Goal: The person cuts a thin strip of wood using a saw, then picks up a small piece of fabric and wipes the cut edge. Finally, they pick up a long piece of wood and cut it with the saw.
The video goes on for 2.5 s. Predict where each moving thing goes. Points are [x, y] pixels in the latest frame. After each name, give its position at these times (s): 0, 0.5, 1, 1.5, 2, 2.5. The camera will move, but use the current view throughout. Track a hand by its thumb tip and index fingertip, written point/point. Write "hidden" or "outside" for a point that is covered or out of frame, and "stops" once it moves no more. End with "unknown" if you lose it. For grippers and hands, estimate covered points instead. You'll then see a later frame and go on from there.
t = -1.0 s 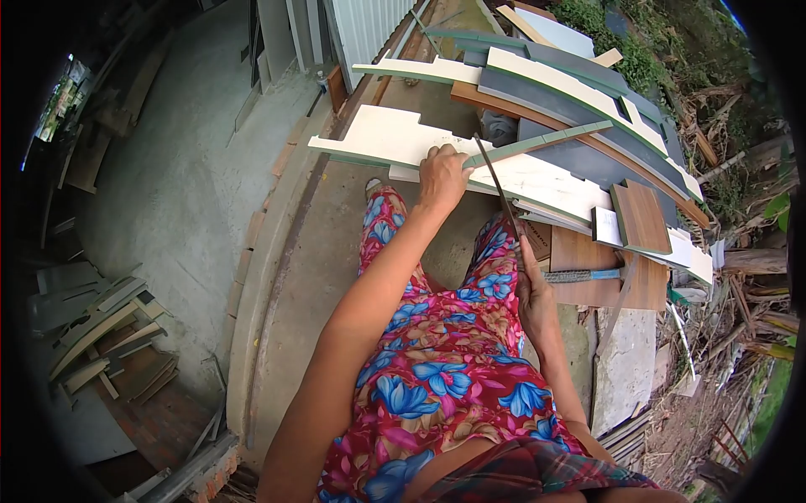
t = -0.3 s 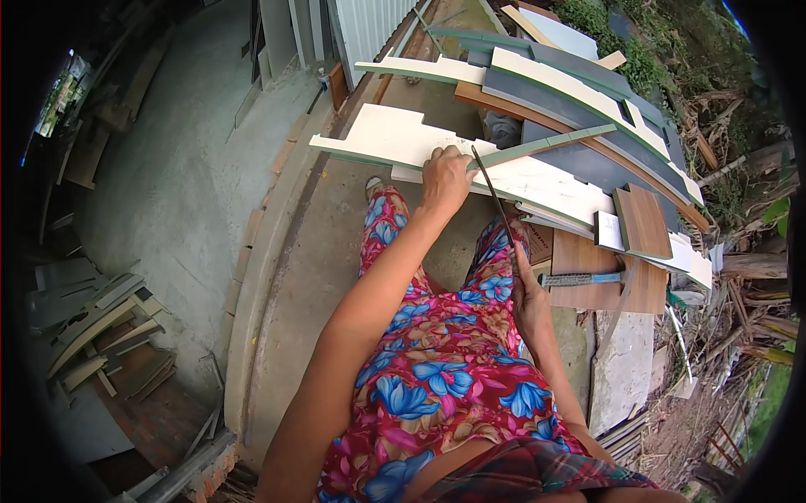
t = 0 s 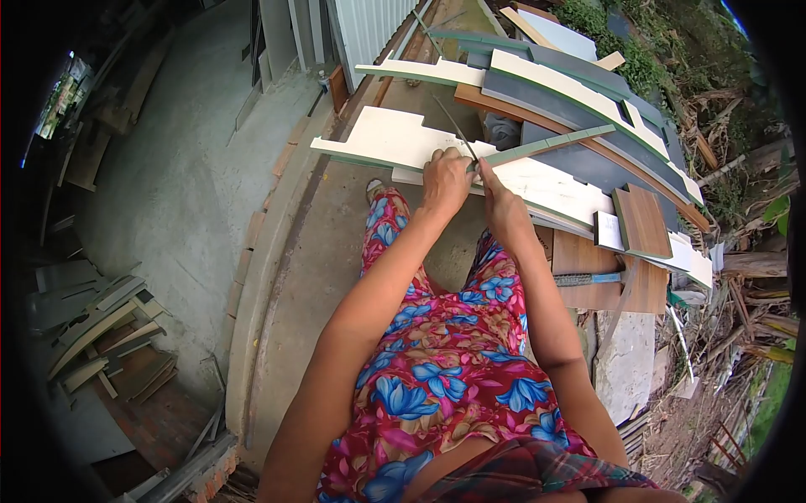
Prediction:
hand saw: [465, 140] [496, 206] [484, 181] [461, 138] [494, 198] [489, 201]
right hand: [492, 193]/[486, 163] [515, 290]/[519, 251] [501, 251]/[502, 215] [487, 185]/[483, 156] [516, 269]/[516, 234] [506, 271]/[507, 235]

